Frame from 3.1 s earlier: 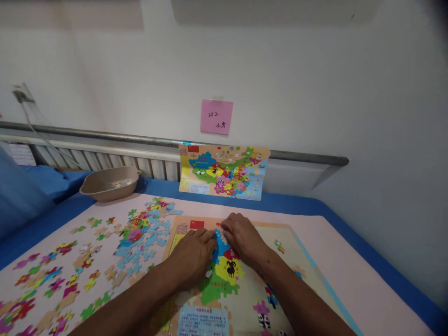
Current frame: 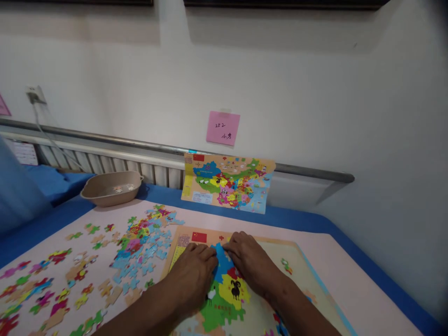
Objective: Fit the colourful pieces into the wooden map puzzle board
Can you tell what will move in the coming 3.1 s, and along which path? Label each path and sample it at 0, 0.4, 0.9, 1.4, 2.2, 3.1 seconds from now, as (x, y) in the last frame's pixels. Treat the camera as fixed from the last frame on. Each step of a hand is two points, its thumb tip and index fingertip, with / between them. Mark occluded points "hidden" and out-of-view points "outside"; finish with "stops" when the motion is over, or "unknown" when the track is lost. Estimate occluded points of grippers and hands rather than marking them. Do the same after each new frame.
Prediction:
right hand: (226, 250)/(226, 257) (232, 246)/(230, 252) (229, 253)/(232, 260) (233, 246)/(231, 249) (234, 253)/(236, 261) (238, 252)/(238, 259)

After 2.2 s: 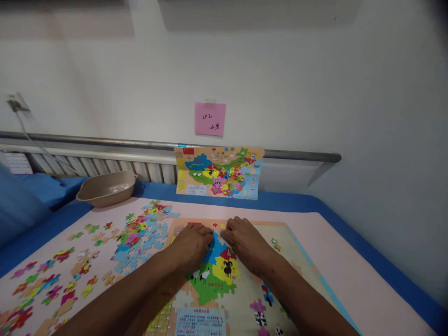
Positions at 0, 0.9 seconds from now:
left hand: (208, 249)/(211, 246) (213, 238)/(219, 236)

